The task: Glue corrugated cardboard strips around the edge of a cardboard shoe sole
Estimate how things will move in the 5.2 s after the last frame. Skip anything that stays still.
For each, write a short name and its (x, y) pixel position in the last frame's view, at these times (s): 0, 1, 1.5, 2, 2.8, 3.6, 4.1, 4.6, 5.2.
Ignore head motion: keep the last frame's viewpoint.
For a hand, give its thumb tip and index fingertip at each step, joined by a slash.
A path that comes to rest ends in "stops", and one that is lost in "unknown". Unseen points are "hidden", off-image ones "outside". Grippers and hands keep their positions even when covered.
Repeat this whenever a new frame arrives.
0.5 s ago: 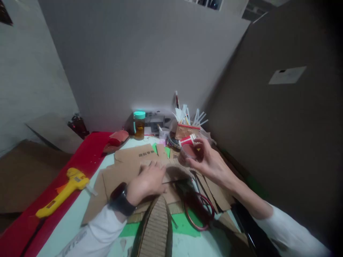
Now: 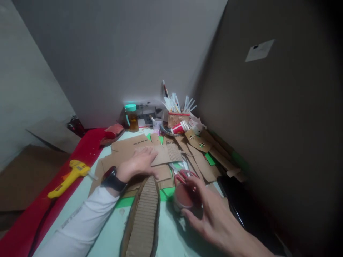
small cup of red paint: (186, 197) (170, 180) (169, 178) hidden hidden hidden hidden hidden hidden
long dark-handled paintbrush: (166, 91) (166, 91) (166, 91) (166, 91) (166, 91) (165, 91) (171, 78) (178, 108) (178, 166)
left hand: (155, 166)/(157, 157) (152, 175)/(157, 162) (147, 178)/(158, 160) (155, 156)/(153, 155) (150, 159)/(153, 158) (151, 156)/(153, 158) unknown
right hand: (185, 210)/(184, 181) (173, 189)/(170, 169) (181, 182)/(167, 170) (180, 144)/(181, 145) (167, 96)/(169, 94) (163, 94)/(167, 92) (168, 66)/(170, 66) (185, 60)/(183, 70) (191, 131)/(180, 136)

